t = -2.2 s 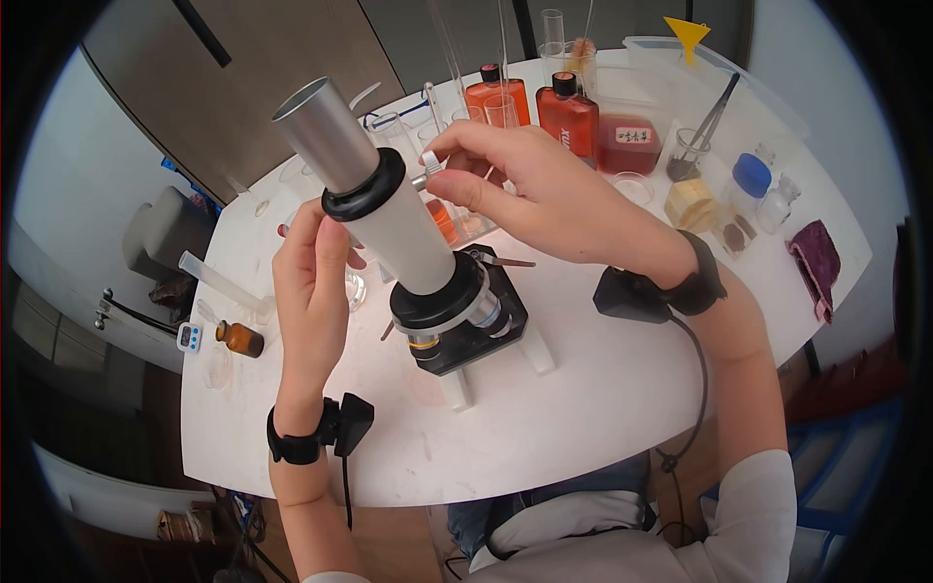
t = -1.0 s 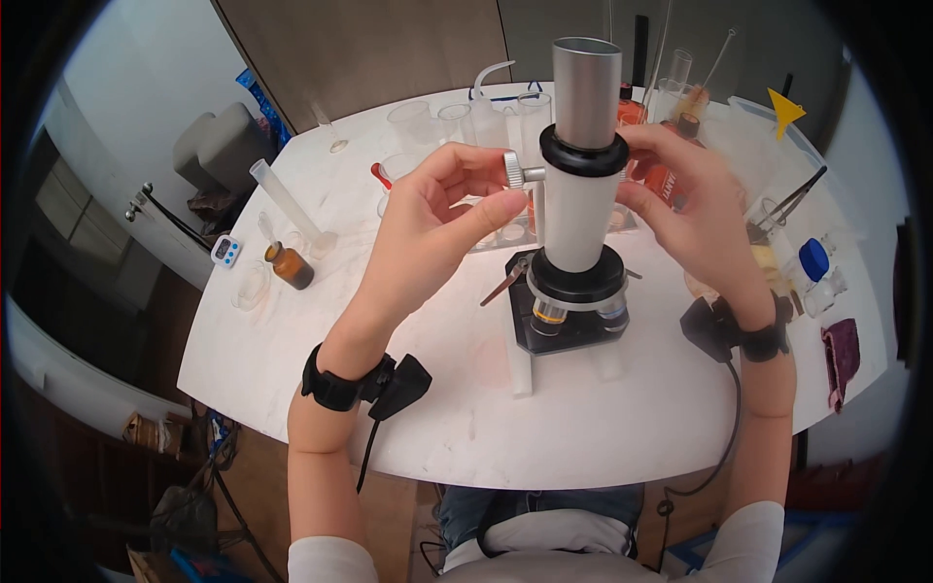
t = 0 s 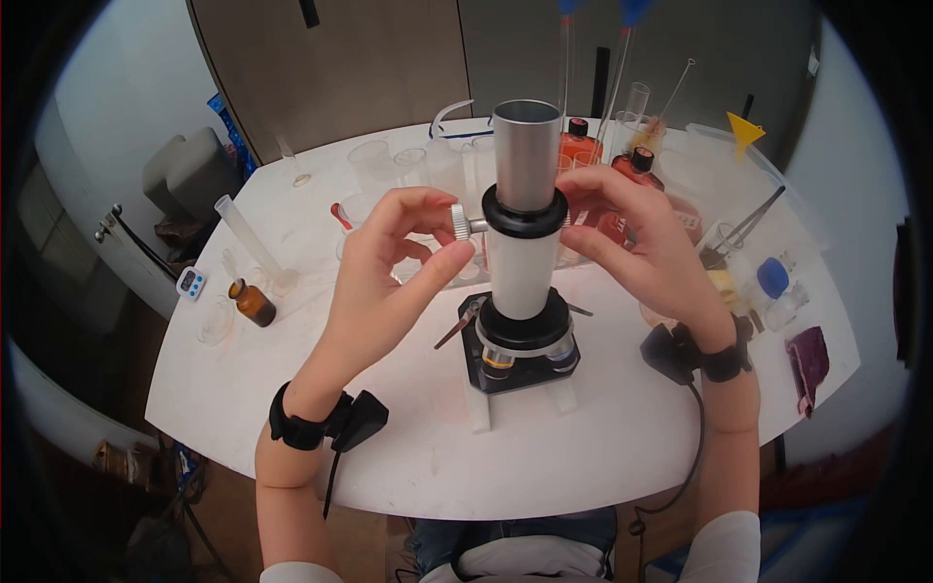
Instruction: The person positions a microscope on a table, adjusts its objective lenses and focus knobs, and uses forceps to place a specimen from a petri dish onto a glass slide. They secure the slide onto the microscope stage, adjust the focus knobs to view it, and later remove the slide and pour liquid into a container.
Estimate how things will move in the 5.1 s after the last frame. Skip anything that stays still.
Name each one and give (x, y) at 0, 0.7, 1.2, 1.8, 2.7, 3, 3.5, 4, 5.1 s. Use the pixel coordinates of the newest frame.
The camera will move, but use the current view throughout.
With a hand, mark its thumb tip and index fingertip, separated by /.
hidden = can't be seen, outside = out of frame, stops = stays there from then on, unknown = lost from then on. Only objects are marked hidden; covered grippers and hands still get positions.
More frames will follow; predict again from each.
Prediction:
white microscope body tube with objectives: (522, 265) (484, 277) stops
silver ridged focus knob: (461, 222) (428, 234) stops
silver ridged focus knob: (564, 222) (521, 216) stops
metal stage clip: (453, 331) (453, 331) (437, 325) (440, 324) (440, 327) (437, 327) (442, 327) (437, 337) (433, 326)
metal stage clip: (579, 309) (579, 309) (556, 306) (555, 310) (554, 311) (549, 309) (547, 317) hidden hidden
left hand: (468, 246)/(455, 201) (427, 246)/(424, 211) (422, 342)/(421, 333) (424, 346)/(421, 344) (426, 348)/(421, 349) (420, 350)/(416, 346) (418, 364)/(417, 351) (411, 373)/(418, 342) (407, 379)/(411, 330)
right hand: (570, 227)/(555, 189) (575, 246)/(578, 229) (579, 312)/(580, 310) (579, 319)/(581, 316) (578, 315)/(580, 316) (577, 314)/(579, 314) (562, 331)/(574, 327) (565, 346)/(565, 336) (567, 345)/(564, 316)

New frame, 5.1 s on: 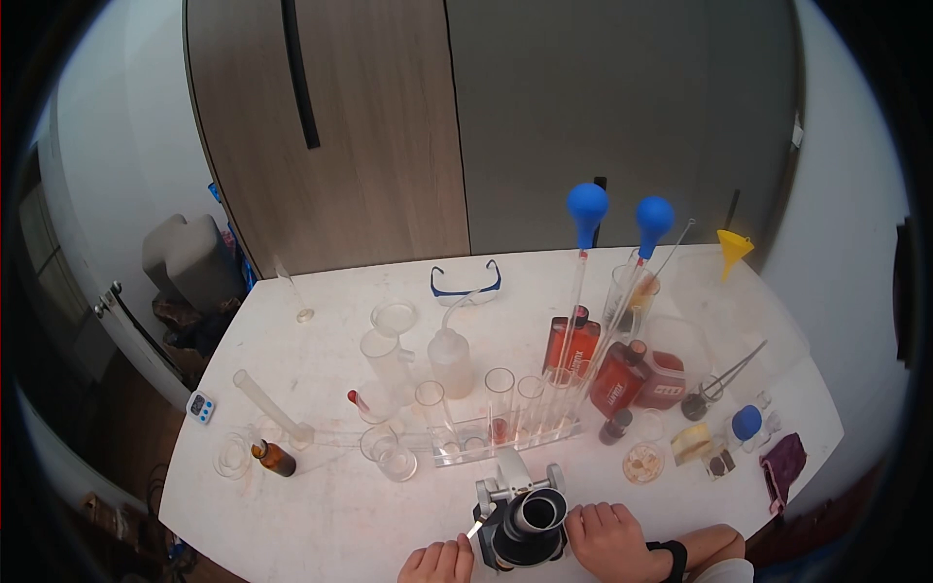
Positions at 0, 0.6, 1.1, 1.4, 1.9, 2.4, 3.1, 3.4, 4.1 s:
metal stage clip: (478, 525) (474, 527) (477, 523) (472, 522) (477, 526) (476, 520) (467, 518) (462, 521) (452, 518)
left hand: (460, 563)/(463, 533) (457, 561)/(463, 534) (457, 549)/(459, 536) (452, 542)/(456, 529) (457, 548)/(461, 540) (454, 542)/(455, 539) (431, 541)/(434, 536) (430, 545)/(430, 542) (429, 541)/(423, 540)
right hand: (583, 530)/(582, 512) (581, 527)/(582, 516) (586, 524)/(585, 518) (588, 519)/(587, 512) (582, 524)/(581, 518) (585, 523)/(585, 516) (586, 522)/(568, 502) (605, 521)/(594, 498) (629, 521)/(627, 499)

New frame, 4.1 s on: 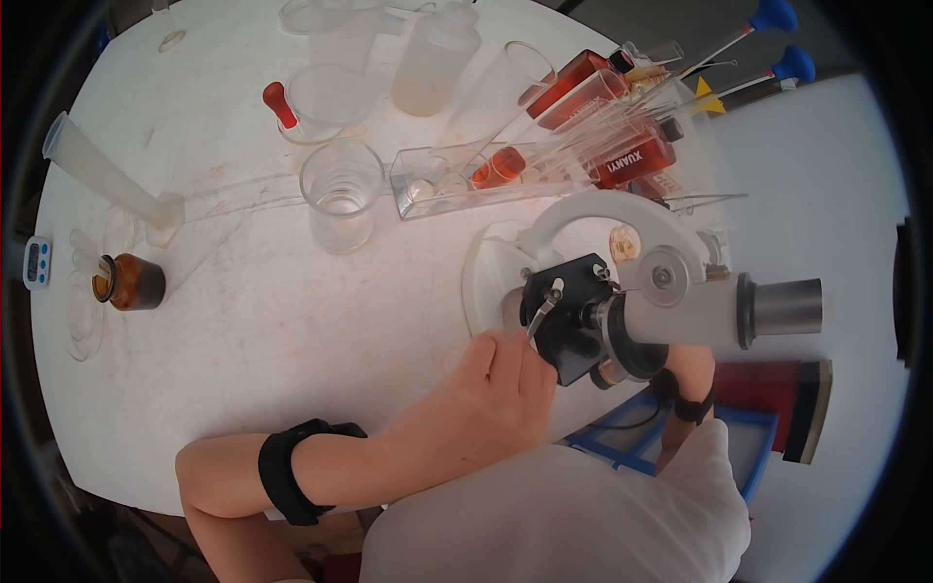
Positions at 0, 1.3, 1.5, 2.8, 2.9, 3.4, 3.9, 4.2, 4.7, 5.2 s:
metal stage clip: (542, 312) hidden hidden hidden hidden hidden (580, 326) (580, 326) (580, 326) hidden
left hand: (504, 359)/(501, 361) (562, 406)/(573, 353) (714, 386)/(748, 340) (721, 369)/(778, 357) (714, 387)/(794, 352) (701, 408)/(775, 318) (688, 365)/(747, 260) (678, 358)/(716, 242) (673, 365)/(685, 243) (664, 343)/(667, 272)
right hand: (663, 313)/(668, 289) (757, 357)/(747, 300) (728, 364)/(732, 317) (729, 342)/(758, 330) (733, 344)/(770, 326) (713, 340)/(775, 302) (699, 316)/(734, 331) (701, 324)/(730, 339) (731, 268)/(733, 225) (673, 301)/(688, 253)

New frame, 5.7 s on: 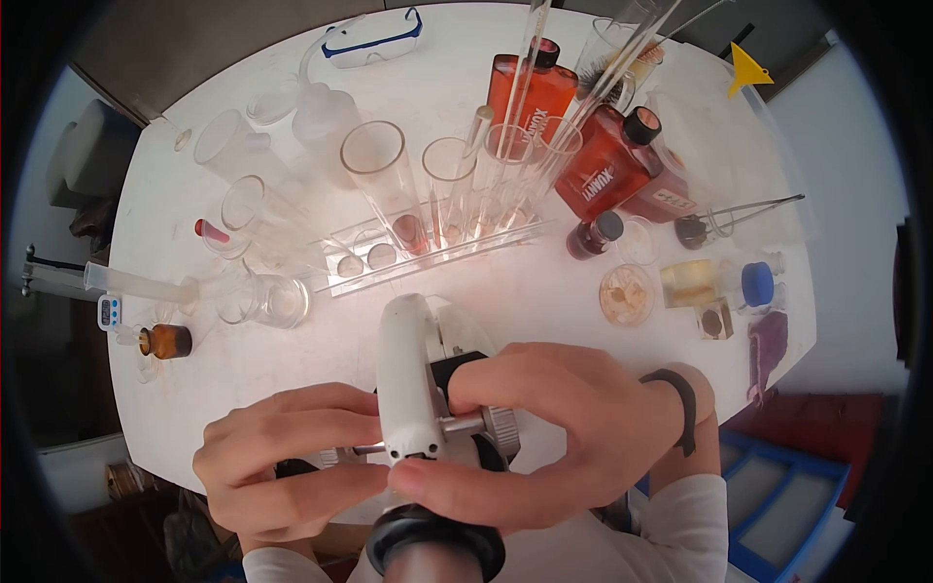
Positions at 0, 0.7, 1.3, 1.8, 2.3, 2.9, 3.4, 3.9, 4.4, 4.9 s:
white microscope body tube with objectives: (440, 517) (440, 517) (440, 517) (421, 540) (424, 534) (448, 490) (443, 506) (439, 511) (428, 461) (424, 410)
silver ridged focus knob: (329, 453) (329, 453) (329, 453) (337, 453) (348, 455) (343, 464) (343, 451) (348, 457) (318, 400) (325, 378)
silver ridged focus knob: (501, 427) (501, 427) (501, 427) (501, 427) (501, 427) (501, 427) (501, 427) (511, 422) (503, 435) (502, 369)
left hand: (390, 481)/(385, 466) (378, 476)/(379, 480) (389, 474)/(379, 482) (385, 475)/(365, 462) (381, 490)/(352, 434) (360, 495)/(350, 425) (397, 479)/(352, 425) (361, 451)/(356, 467) (331, 412)/(292, 397) (283, 416)/(304, 327)
right hand: (451, 473)/(418, 462) (471, 469)/(427, 480) (462, 456)/(416, 459) (455, 450)/(411, 452) (458, 462)/(414, 468) (460, 447)/(415, 457) (505, 511)/(474, 367) (494, 448)/(488, 408) (501, 477)/(497, 419) (495, 433)/(486, 364)

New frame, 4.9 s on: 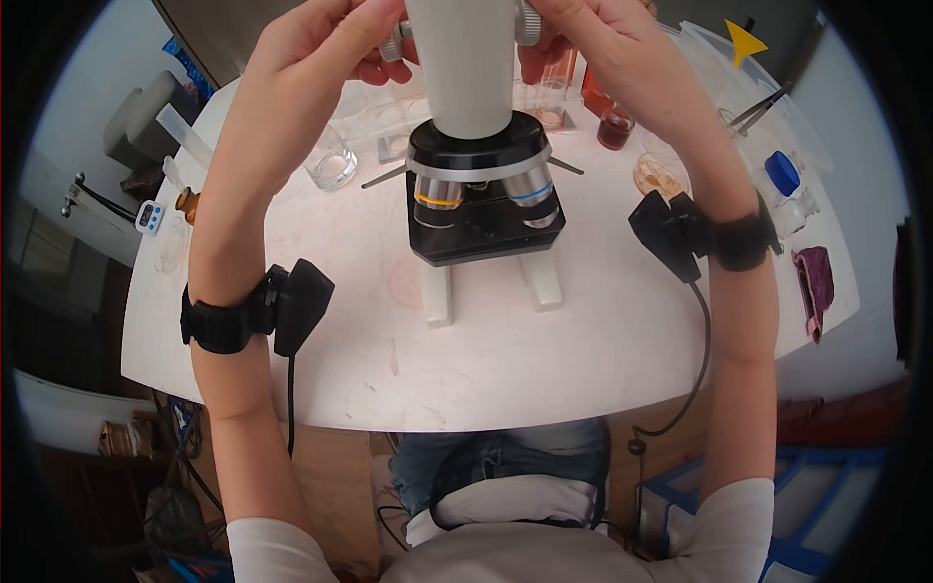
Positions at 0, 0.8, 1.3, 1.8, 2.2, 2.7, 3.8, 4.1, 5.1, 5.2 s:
silver ridged focus knob: (391, 41) (393, 32) (390, 31) (392, 37) (376, 16) (409, 33) stops
left hand: (362, 7)/(390, 13) (347, 26)/(369, 8) (387, 60)/(378, 11) (345, 16)/(385, 38) (357, 31)/(363, 2) (297, 177)/(307, 158) (444, 256)/(477, 215) (437, 260)/(464, 231) (441, 272)/(463, 239) (438, 265)/(459, 243)
right hand: outside/(519, 38) (530, 13)/(515, 14) outside/(522, 42) (520, 34)/(519, 2) (523, 4)/(524, 24) (587, 67)/(575, 44) (594, 195)/(580, 174) (595, 196)/(584, 175) (596, 200)/(589, 183) (597, 200)/(589, 182)

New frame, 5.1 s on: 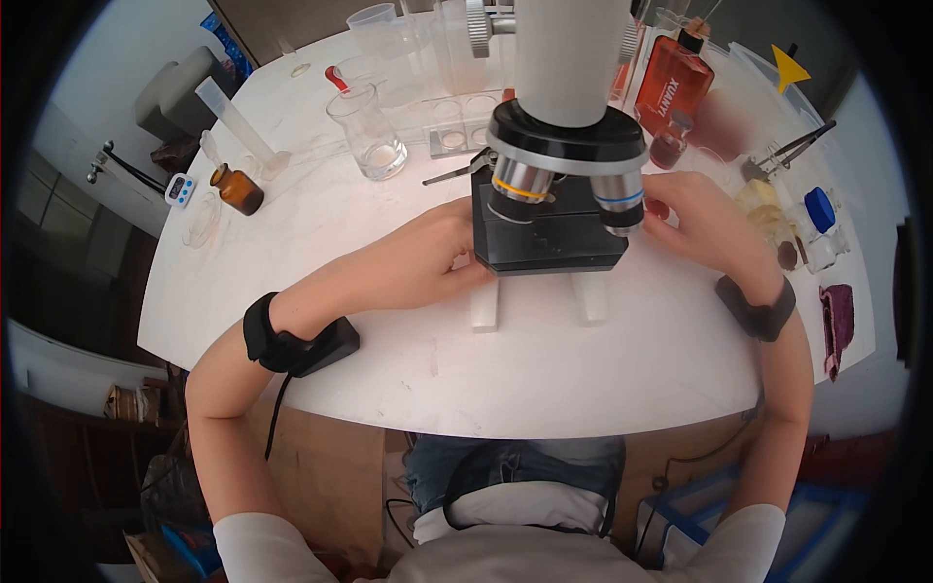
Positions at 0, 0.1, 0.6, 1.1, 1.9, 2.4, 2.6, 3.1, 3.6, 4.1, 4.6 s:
white microscope body tube with objectives: (569, 51) (569, 51) (569, 51) (569, 51) (569, 51) (569, 51) (569, 51) (569, 51) (569, 51) (552, 48) (550, 46)
metal stage clip: (449, 173) (449, 173) (449, 173) (449, 173) (449, 173) (456, 174) (461, 172) (469, 184) (468, 196) stops
left hand: (486, 273)/(511, 241) (484, 265)/(506, 245) (501, 220)/(504, 225) (512, 228)/(502, 225) (495, 213)/(482, 235) (422, 182)/(424, 171) (435, 186)/(434, 177) (442, 208)/(446, 202) (433, 129)/(435, 91) (458, 51)/outside outside/(495, 21)
right hand: (643, 215)/(636, 197) (644, 216)/(637, 197) (645, 216)/(641, 196) (644, 215)/(641, 198) (647, 216)/(643, 201) (657, 193)/(664, 189) (645, 201)/(655, 198) (643, 206)/(654, 206) (672, 141)/(671, 130) (621, 70)/(615, 10) (616, 25)/(594, 27)

